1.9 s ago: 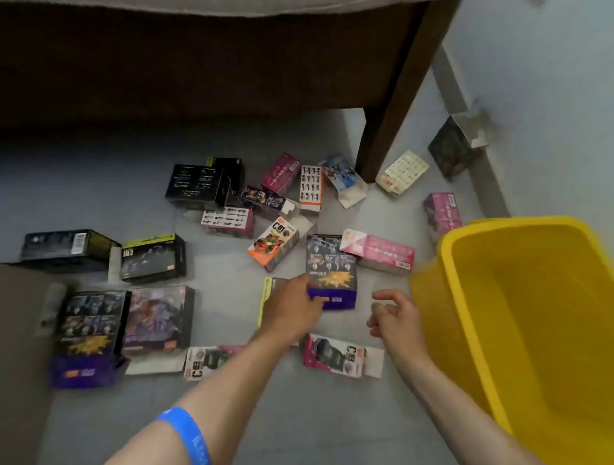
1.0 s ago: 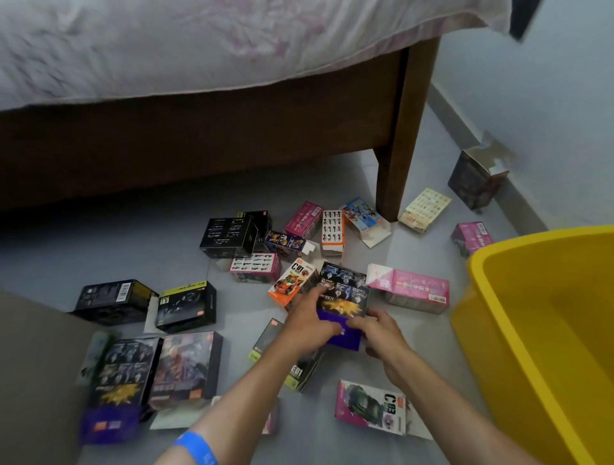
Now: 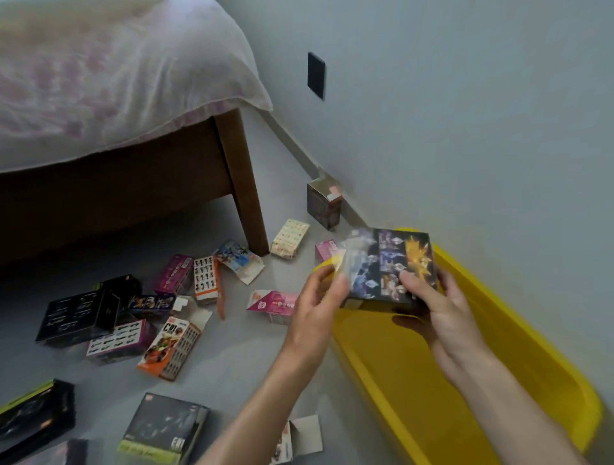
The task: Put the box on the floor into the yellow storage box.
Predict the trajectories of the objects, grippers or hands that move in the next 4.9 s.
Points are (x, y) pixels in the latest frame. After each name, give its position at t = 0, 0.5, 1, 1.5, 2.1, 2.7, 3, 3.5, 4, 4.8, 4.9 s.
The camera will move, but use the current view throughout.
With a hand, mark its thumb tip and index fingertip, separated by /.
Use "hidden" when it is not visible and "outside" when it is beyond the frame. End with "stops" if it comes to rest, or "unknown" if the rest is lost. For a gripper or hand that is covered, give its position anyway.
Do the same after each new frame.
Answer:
black and purple figure box with gold burst: (386, 270) (343, 337) (298, 354) (279, 358) (279, 358) (279, 358) (279, 358) (279, 358) hidden hidden hidden
red and purple robot box: (58, 454) (58, 454) (58, 454) (58, 454) outside (43, 446) (90, 342) (292, 300) (294, 347) (289, 358) (283, 364)
yellow plastic storage box: (460, 360) (401, 352) (380, 353) (329, 333) stops
left hand: (359, 291)/(351, 269) (329, 402)/(315, 370) (300, 417)/(284, 389) (197, 389)/(189, 364) outside outside/(28, 427) (29, 321)/(76, 306) (263, 299)/(256, 253) (280, 297)/(272, 276) (239, 341)/(248, 323) (228, 335)/(231, 314)
right hand: (405, 278)/(421, 262) (353, 327)/(364, 316) (304, 341)/(317, 339) (229, 304)/(234, 285) outside outside/(65, 435) (97, 370)/(94, 310) (311, 283)/(311, 251) (316, 315)/(314, 305) (293, 330)/(311, 316) (280, 319)/(298, 300)

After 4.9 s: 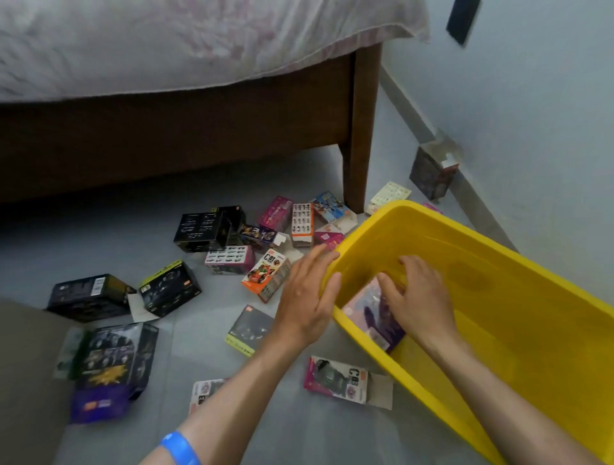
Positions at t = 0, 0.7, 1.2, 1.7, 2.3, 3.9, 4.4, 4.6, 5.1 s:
black and purple figure box with gold burst: (112, 371) (126, 343) (273, 216) (411, 287) (381, 306) (386, 315) (370, 325) (370, 325) hidden
red and purple robot box: (434, 170) (434, 170) (434, 170) (434, 170) (434, 170) (425, 164) (427, 235) (428, 271) (380, 288)
left hand: (337, 272)/(339, 255) (136, 357)/(119, 312) (244, 242)/(224, 165) (399, 256)/(393, 233) (362, 271)/(371, 249) (426, 277)/(400, 275) (380, 227)/(384, 234) (393, 272)/(381, 242) (379, 277)/(365, 244)
right hand: (382, 272)/(400, 259) (216, 324)/(210, 309) (291, 206)/(306, 208) (426, 270)/(430, 244) (399, 277)/(405, 307) (452, 170)/(467, 145) unknown

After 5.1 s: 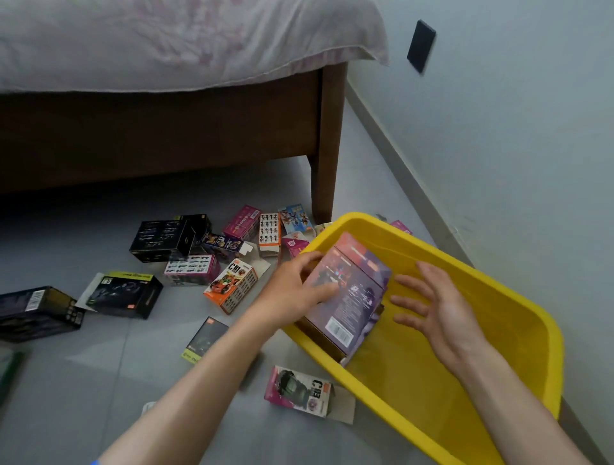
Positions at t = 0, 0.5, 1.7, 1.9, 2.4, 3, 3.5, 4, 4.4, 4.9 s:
red and purple robot box: (343, 295) (347, 292) (333, 280) stops
black and lime car box: (206, 341) (206, 341) (206, 341) (207, 330) (233, 324) (212, 355) (166, 347) (506, 330) (401, 381) (380, 374)
black and lime car box: (125, 293) (125, 293) (125, 293) (125, 293) (125, 293) (141, 302) (157, 288) (457, 326) (375, 360) (345, 352)
left hand: (341, 284)/(329, 252) (331, 283)/(319, 263) (239, 357)/(201, 338) (241, 334)/(198, 331) (169, 364)/(158, 342) (150, 292)/(130, 291) (160, 278)/(133, 268) (460, 328)/(464, 249) (381, 369)/(387, 313) (366, 341)/(375, 320)
right hand: (399, 273)/(398, 268) (374, 297)/(350, 317) (290, 335)/(278, 341) (287, 347)/(275, 354) (211, 353)/(196, 326) (220, 390)/(222, 330) (175, 354)/(202, 317) (470, 327)/(514, 284) (389, 356)/(419, 337) (389, 364)/(401, 349)

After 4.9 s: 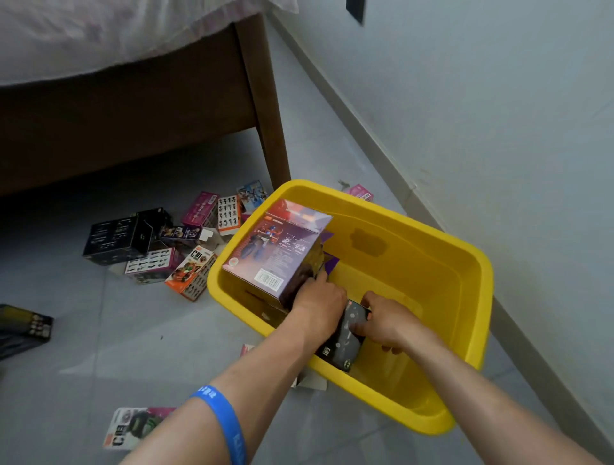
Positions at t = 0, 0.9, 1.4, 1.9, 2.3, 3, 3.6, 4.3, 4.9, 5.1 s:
black and lime car box: (345, 336) (311, 333) stops
black and lime car box: (312, 321) (295, 311) (283, 304) stops
black and lime car box: (115, 240) (115, 240) (115, 240) (109, 240) (95, 283) (67, 327) (81, 187) (375, 331) (345, 359) (345, 359)
black and lime car box: (153, 221) (153, 221) (153, 221) (153, 221) (153, 221) (160, 260) (187, 166) (394, 236) (374, 268) (376, 284)
left hand: (327, 307)/(337, 286) (292, 269)/(301, 232) (135, 247)/(145, 244) (23, 344)/(11, 316) (80, 277)/(52, 279) (51, 315)/(24, 306) (56, 204)/(68, 194) (385, 367)/(384, 295) (331, 310)/(312, 285) (366, 316)/(363, 245)
right hand: (351, 326)/(364, 309) (303, 253)/(281, 244) (182, 212)/(173, 210) (121, 263)/(104, 219) (87, 310)/(99, 279) (115, 286)/(136, 252) (122, 156)/(137, 167) (413, 229)/(404, 238) (382, 245)/(380, 255) (365, 245)/(365, 260)

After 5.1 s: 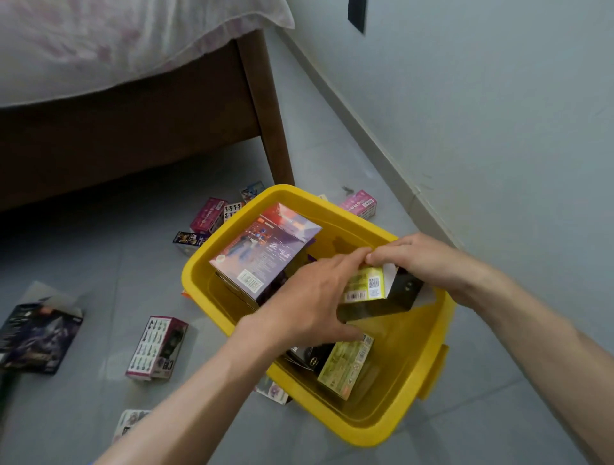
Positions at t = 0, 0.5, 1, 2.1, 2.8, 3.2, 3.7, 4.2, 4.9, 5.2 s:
black and lime car box: (284, 310) (284, 310) (284, 310) (284, 310) (284, 310) (287, 326) (291, 348) hidden hidden hidden
black and lime car box: (376, 290) (351, 288) (356, 285) (373, 282) (370, 290) (348, 270) (366, 289) (307, 336) (278, 306) (276, 310)
left hand: (363, 323)/(360, 251) (358, 304)/(339, 248) (355, 296)/(336, 225) (330, 291)/(328, 264) (322, 368)/(361, 333) (312, 353)/(324, 301) (300, 337)/(312, 305) (288, 327)/(294, 327) (265, 286)/(271, 279) (207, 273)/(219, 274)
right hand: (361, 251)/(362, 266) (373, 253)/(367, 248) (387, 239)/(371, 239) (378, 272)/(385, 245) (362, 285)/(365, 240) (353, 291)/(357, 251) (383, 308)/(372, 266) (316, 339)/(327, 308) (315, 302)/(290, 259) (246, 285)/(229, 269)

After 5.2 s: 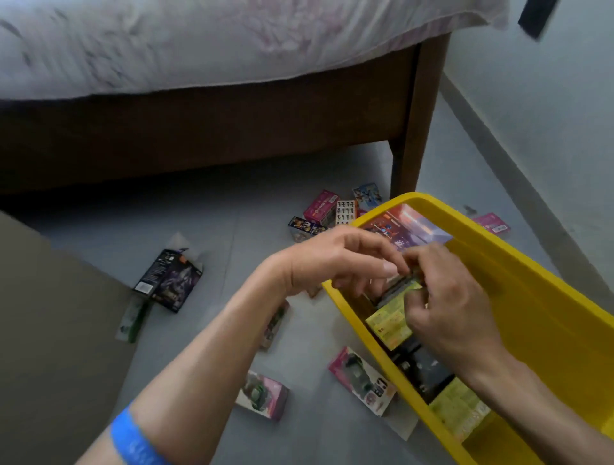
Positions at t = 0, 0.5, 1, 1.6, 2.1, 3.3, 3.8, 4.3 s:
black Ultraman box with purple lid: (169, 279) (175, 276) (217, 179) (516, 313) (469, 282) (463, 298) (482, 311) (482, 311)
pink and white C03 car box: (274, 323) (274, 323) (274, 323) (274, 323) (274, 323) (274, 323) (270, 311) (286, 223)
pink and white C03 car box: (363, 381) (363, 381) (363, 381) (363, 381) (363, 381) (363, 381) (363, 381) (318, 393)
left hand: (384, 268)/(392, 272) (175, 287)/(167, 259) (224, 207)/(185, 150) (496, 280)/(501, 244) (439, 318)/(446, 271) (431, 276)/(425, 248) (276, 338)/(264, 303) (283, 250)/(265, 218)
right hand: (405, 288)/(392, 268) (259, 317)/(249, 309) (274, 211)/(291, 159) (553, 293)/outside (484, 294)/(504, 292) (454, 301)/(466, 273) (290, 386)/(280, 369) (315, 423)/(319, 374)

